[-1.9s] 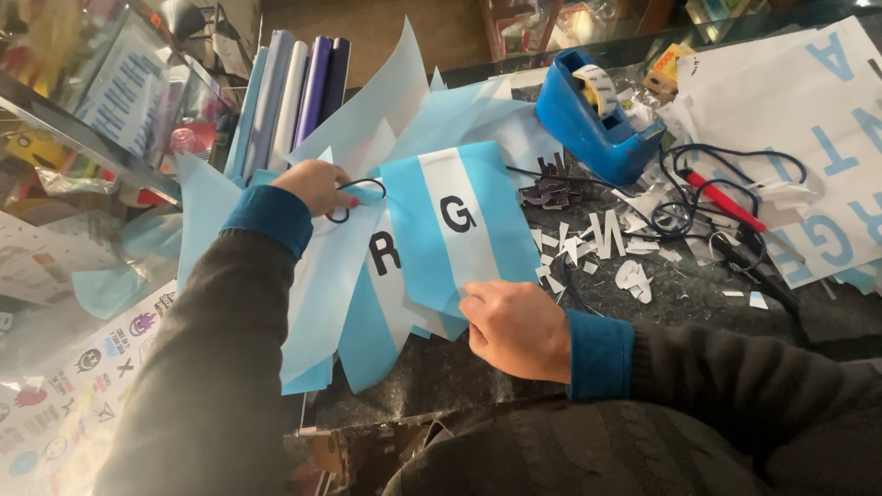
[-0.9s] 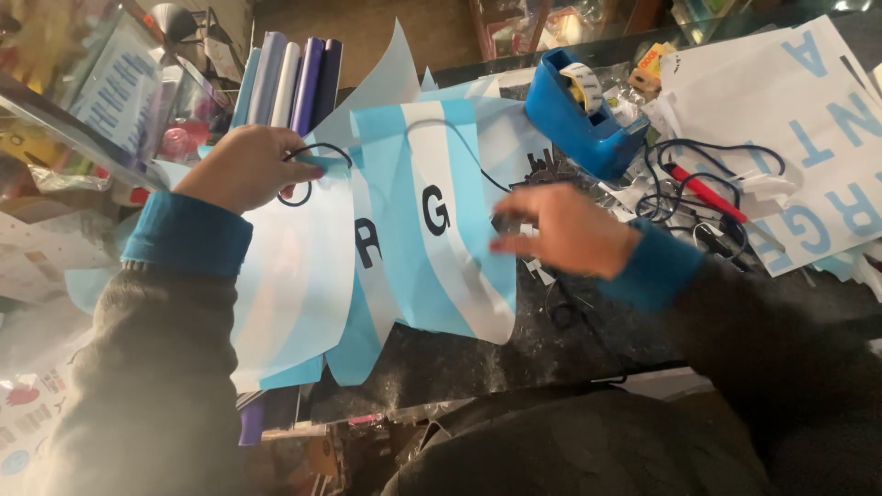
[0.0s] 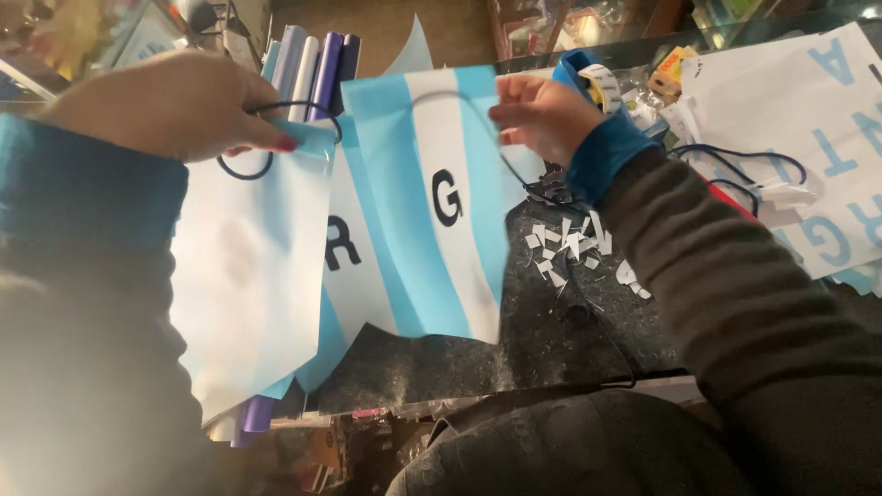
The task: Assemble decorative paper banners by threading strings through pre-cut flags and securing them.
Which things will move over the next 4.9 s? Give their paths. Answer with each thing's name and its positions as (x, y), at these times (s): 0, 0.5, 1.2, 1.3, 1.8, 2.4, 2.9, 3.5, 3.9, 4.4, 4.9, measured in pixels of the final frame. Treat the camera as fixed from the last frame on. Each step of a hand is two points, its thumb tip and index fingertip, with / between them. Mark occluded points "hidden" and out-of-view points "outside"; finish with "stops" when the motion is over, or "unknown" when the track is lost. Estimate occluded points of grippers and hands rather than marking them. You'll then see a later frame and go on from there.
blue and white paper flag with letter G: (438, 204) (484, 158) (554, 120) (572, 113) (556, 201) (550, 213) (546, 219) (531, 228) stops
blue and white paper flag with letter R: (347, 255) (378, 224) (446, 141) (447, 160) (418, 248) (435, 230) (438, 228) (442, 230) (439, 239) stops
plain blue and white swallowtail flag: (251, 269) (268, 224) (338, 133) (148, 68) (248, 285) stops
blue and white paper flag with folded edge: hidden hidden hidden hidden (402, 338) (405, 328) (388, 330) (398, 318) (408, 323) (404, 329) (404, 329)
dark blue cord: (503, 158) (560, 107) (603, 134) (611, 173) (590, 200) (578, 218) (575, 221) (569, 229) (566, 231) stops
left hand: (282, 144)/(256, 140) (299, 104)/(278, 82) (335, 65)/(298, 51) (340, 132)/(323, 111) (450, 364)/(452, 342) (468, 386)/(456, 337) (403, 367)/(379, 361) (381, 327)/(388, 354) (416, 324)/(426, 338) (412, 384)/(415, 376) (345, 405)/(342, 406)
right hand: (496, 112)/(493, 104) (579, 71)/(576, 64) (702, 55)/(698, 32) (735, 88)/(745, 66) (622, 280)/(622, 273) (563, 311)/(559, 299) (505, 321)/(494, 295) (477, 315)/(471, 302) (478, 333)/(469, 319) (474, 352)/(466, 319) (472, 353)/(464, 317)

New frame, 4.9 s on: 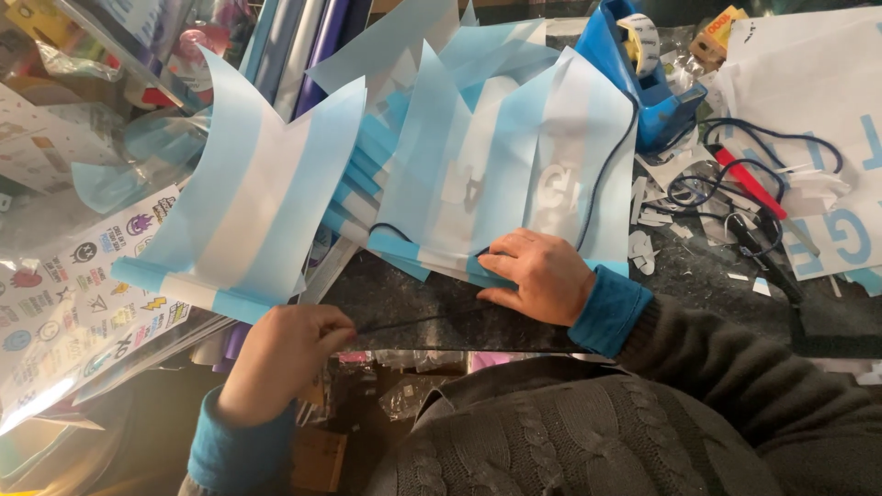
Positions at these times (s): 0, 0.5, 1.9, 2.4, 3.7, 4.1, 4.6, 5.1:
blue and white paper flag with letter G: (576, 165) (599, 178) stops
blue and white paper flag with letter R: (462, 179) (463, 181) (470, 178) (471, 177) (484, 173) (494, 166) (489, 153) (489, 153)
dark blue cord: (598, 179) (600, 183) (614, 181) (617, 181) (635, 174) (677, 189) stops
piece of clear tape: hidden hidden hidden hidden hidden hidden (686, 75) (706, 68)
left hand: (355, 336)/(352, 337) (405, 260)/(412, 231) (402, 261)/(385, 239) (407, 260)/(390, 236) (395, 250)/(396, 232) (421, 243)/(418, 222) (661, 185)/(647, 159) (661, 173)/(631, 153)
right hand: (487, 298)/(482, 261) (488, 301)/(484, 261) (525, 269)/(523, 262) (531, 285)/(536, 277) (515, 281)/(518, 271) (721, 87)/(717, 85) (695, 59)/(690, 71) (733, 71)/(743, 88)

